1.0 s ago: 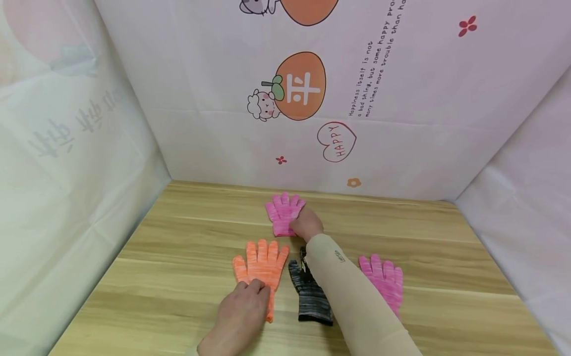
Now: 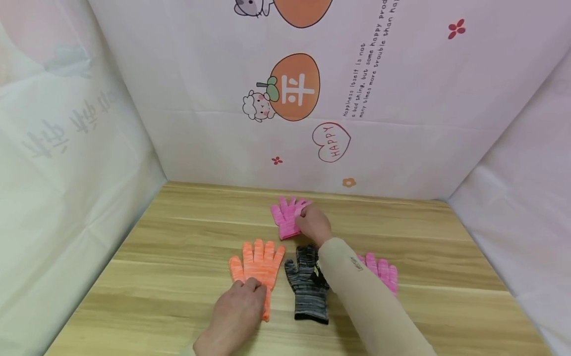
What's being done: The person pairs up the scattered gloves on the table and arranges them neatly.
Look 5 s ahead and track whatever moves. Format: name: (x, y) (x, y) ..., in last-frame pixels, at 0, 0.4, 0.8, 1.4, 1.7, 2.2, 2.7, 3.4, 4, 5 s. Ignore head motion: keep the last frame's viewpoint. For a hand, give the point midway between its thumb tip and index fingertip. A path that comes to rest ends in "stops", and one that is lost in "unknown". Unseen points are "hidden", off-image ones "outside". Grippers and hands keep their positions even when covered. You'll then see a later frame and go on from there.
pink knit glove: (289, 218) (297, 220) (309, 221) (324, 226) (332, 231) (344, 245) (353, 254) (363, 266) (372, 276) (375, 287)
left hand: (268, 301) (268, 302) (268, 303) (269, 303) (269, 304) (271, 302) (316, 281) (353, 272) (365, 279) (366, 300)
right hand: (308, 223) (315, 224) (327, 226) (344, 231) (352, 236) (364, 248) (372, 257) (383, 271) (393, 280) (396, 299)

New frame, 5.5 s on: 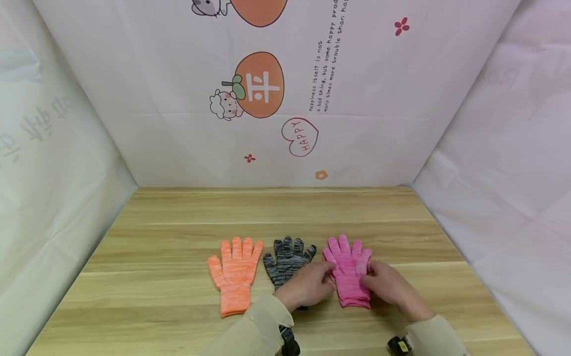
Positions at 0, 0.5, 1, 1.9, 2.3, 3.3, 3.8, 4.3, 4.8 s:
pink knit glove: (349, 270) (349, 271) (349, 271) (347, 267) (346, 264) (346, 257) (345, 257) (341, 263) (341, 267)
left hand: (340, 275) (340, 281) (339, 288) (339, 289) (338, 288) (346, 290) (349, 290) (355, 305) (355, 304)
right hand: (369, 280) (370, 283) (367, 283) (353, 301) (353, 295) (357, 292) (359, 294) (344, 261) (333, 254)

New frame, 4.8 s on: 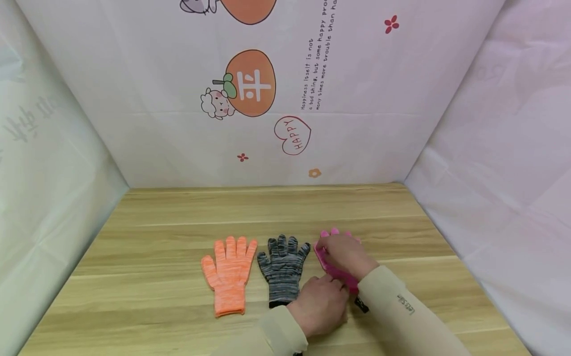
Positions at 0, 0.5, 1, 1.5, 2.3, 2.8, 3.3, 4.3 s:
right hand: (327, 252) (334, 245) (339, 237) (340, 234) (354, 238) (364, 236) (360, 253) (358, 247)

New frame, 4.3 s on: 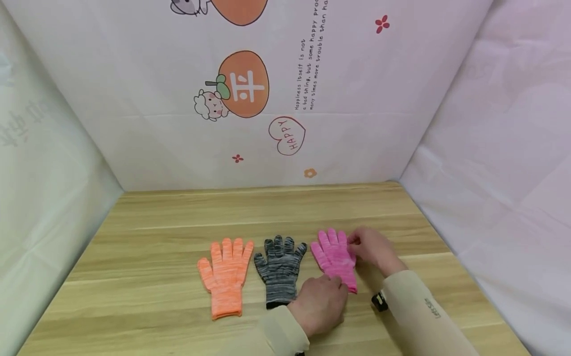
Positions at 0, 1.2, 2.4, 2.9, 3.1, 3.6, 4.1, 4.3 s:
right hand: (354, 245) (353, 258) (335, 237) (326, 233) (327, 234) (324, 234) (324, 238) (324, 239)

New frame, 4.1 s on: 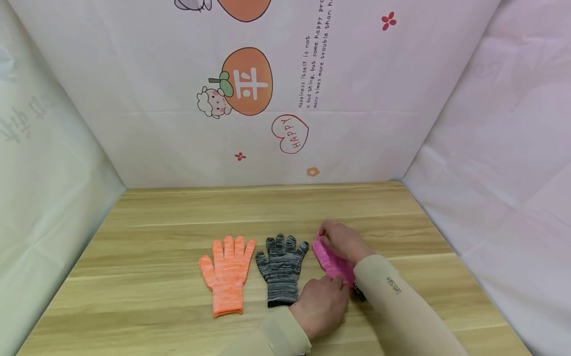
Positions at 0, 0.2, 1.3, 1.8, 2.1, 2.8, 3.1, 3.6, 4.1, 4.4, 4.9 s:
right hand: (326, 238) (326, 238) (321, 244) (320, 246) (323, 241) (328, 232) (327, 233) (326, 236) (331, 231) (343, 231) (342, 231)

